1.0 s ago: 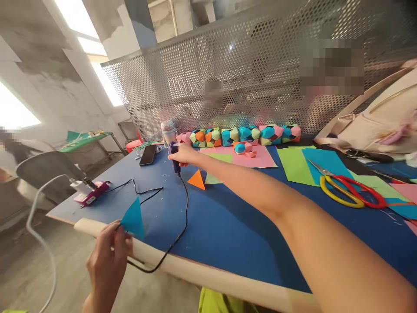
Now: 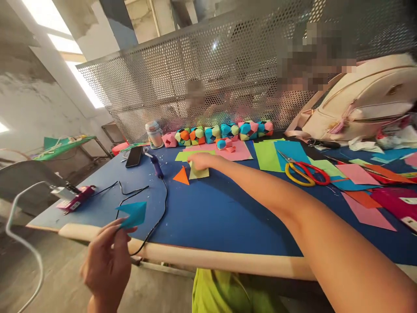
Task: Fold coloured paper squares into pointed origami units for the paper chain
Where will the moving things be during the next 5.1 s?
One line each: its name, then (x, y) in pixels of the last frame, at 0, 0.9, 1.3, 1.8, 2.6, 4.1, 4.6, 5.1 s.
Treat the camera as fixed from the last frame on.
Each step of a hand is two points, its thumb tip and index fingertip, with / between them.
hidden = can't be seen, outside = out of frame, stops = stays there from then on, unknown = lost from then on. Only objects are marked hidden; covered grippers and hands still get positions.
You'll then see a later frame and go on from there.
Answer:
blue folded origami unit: (133, 214) (236, 171) (239, 167) stops
light green paper square: (199, 171) (274, 186) (277, 187) (275, 188) (276, 187) (273, 199) (278, 192) (279, 198)
orange folded origami unit: (182, 177) (182, 177) (184, 174) (186, 172) (213, 175) (217, 167) stops
light green folded origami unit: (193, 161) (193, 161) (193, 161) (193, 161) (222, 161) (230, 162) stops
left hand: (122, 234)/(121, 227) (233, 174)/(234, 176) (220, 160)/(218, 151) (189, 163)/(191, 156) (220, 159)/(219, 156) (268, 188)/(266, 183) (272, 191)/(267, 170) (266, 194)/(269, 179)
right hand: (198, 167)/(188, 165) (281, 174)/(270, 171) (289, 178)/(273, 171) (288, 182)/(270, 175) (291, 181)/(271, 168) (281, 190)/(268, 181) (291, 190)/(276, 184) (291, 192)/(286, 192)

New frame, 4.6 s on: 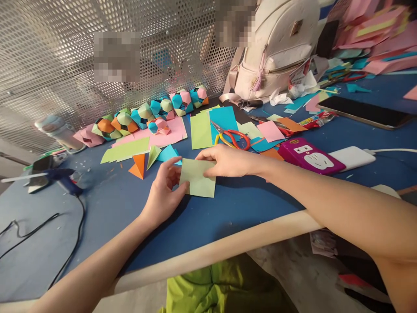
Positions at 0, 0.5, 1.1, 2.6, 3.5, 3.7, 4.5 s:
light green paper square: (198, 178) (202, 183) stops
left hand: (188, 182)/(182, 159) (188, 184)/(189, 166) (185, 186)/(193, 181) (186, 187)/(189, 190) stops
right hand: (210, 173)/(196, 170) (212, 173)/(206, 175) (211, 173)/(207, 181) (212, 181)/(214, 188) (217, 182)/(221, 190) (220, 183)/(222, 190) (220, 184)/(224, 193)

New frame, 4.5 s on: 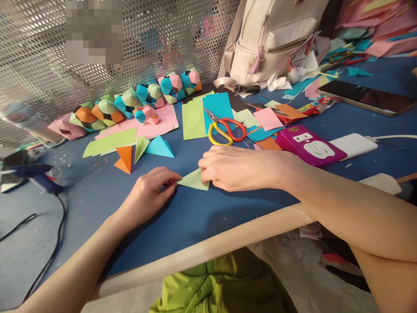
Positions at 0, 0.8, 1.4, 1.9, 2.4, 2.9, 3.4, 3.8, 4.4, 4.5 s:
light green paper square: (195, 180) (194, 180) (196, 178) (208, 168) (208, 168) (207, 169) (196, 176) (198, 175) (201, 174) (197, 175)
left hand: (176, 183)/(182, 183) (167, 179)/(174, 177) (174, 185)/(183, 186) (195, 186)/(214, 178) (201, 179)/(216, 171) (201, 166)/(205, 168) (223, 121)/(217, 137) (211, 183)/(228, 164) (175, 221)/(189, 182) (160, 231)/(175, 190)
right hand: (213, 177)/(217, 186) (217, 179)/(217, 188) (220, 187)/(220, 195) (218, 194)/(216, 196) (221, 201)/(216, 200) (218, 200)/(214, 197) (219, 198)/(214, 196) (217, 201)/(212, 201) (221, 199)/(217, 200) (222, 198)/(218, 202)

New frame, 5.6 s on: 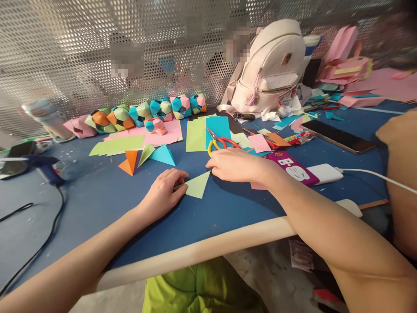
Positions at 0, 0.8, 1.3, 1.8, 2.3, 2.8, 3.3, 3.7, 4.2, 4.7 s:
light green paper square: (197, 185) (189, 177) (185, 167) (173, 157) (176, 166) (184, 176) (177, 171) (177, 172) (176, 174) (176, 180)
left hand: (184, 183)/(188, 180) (183, 173)/(182, 181) (180, 176)/(180, 165) (161, 158)/(165, 167) (164, 161)/(172, 166) (176, 171)/(176, 175) (174, 168)/(169, 169) (176, 170)/(170, 166) (173, 170)/(168, 168) (164, 169)/(168, 164)
right hand: (217, 167)/(212, 174) (195, 167)/(202, 173) (193, 155)/(205, 161) (194, 152)/(205, 159) (182, 164)/(185, 152) (192, 166)/(184, 149) (183, 173)/(190, 171) (185, 170)/(192, 170) (184, 174)/(184, 173) (190, 174)/(175, 179)

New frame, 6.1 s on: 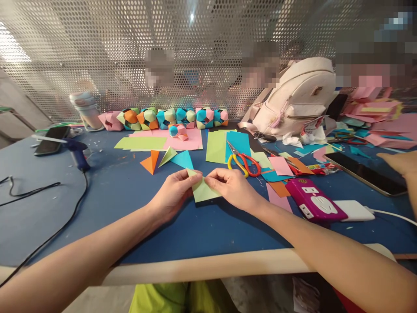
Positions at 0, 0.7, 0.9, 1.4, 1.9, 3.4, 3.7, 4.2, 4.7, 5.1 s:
light green paper square: (204, 189) (205, 190) (205, 190) (194, 181) (196, 181) (205, 181) (204, 180) (203, 182) (201, 182) (195, 179)
left hand: (205, 175)/(203, 179) (198, 170)/(195, 178) (202, 171)/(201, 176) (189, 168)/(185, 171) (193, 170)/(195, 172) (205, 185)/(202, 174) (202, 183)/(201, 172) (203, 181)/(204, 174) (202, 183)/(202, 174) (197, 181)/(195, 175)
right hand: (205, 178)/(209, 188) (206, 180)/(210, 189) (206, 180)/(211, 190) (210, 178)/(216, 187) (206, 186)/(200, 182) (210, 178)/(213, 179) (213, 175)/(222, 180) (209, 176)/(216, 182) (205, 177)/(209, 181) (219, 185)/(216, 185)

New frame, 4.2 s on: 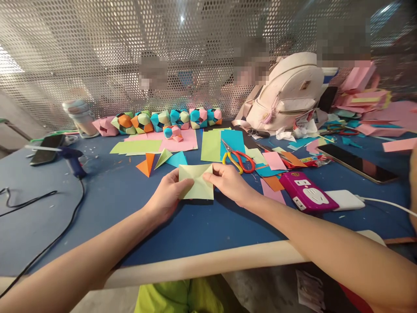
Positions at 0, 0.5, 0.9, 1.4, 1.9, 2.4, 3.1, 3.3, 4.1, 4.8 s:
light green paper square: (197, 182) (195, 182) (189, 179) (197, 182) (200, 187) (202, 191) (199, 189) (199, 188) (198, 187) (196, 183)
left hand: (197, 181)/(198, 174) (196, 183)/(196, 174) (191, 181)/(190, 175) (196, 186)/(197, 178) (192, 190)/(198, 178) (197, 192)/(199, 184) (202, 189)/(199, 180) (201, 187)/(199, 179) (198, 189)/(199, 179) (197, 184)/(197, 176)
right hand: (203, 175)/(210, 181) (198, 177)/(203, 180) (214, 184)/(210, 184) (203, 179)/(204, 180) (213, 185)/(207, 186) (212, 187)/(203, 184) (203, 183)/(200, 178) (202, 183)/(201, 179) (202, 180)/(201, 178) (204, 177)/(208, 182)

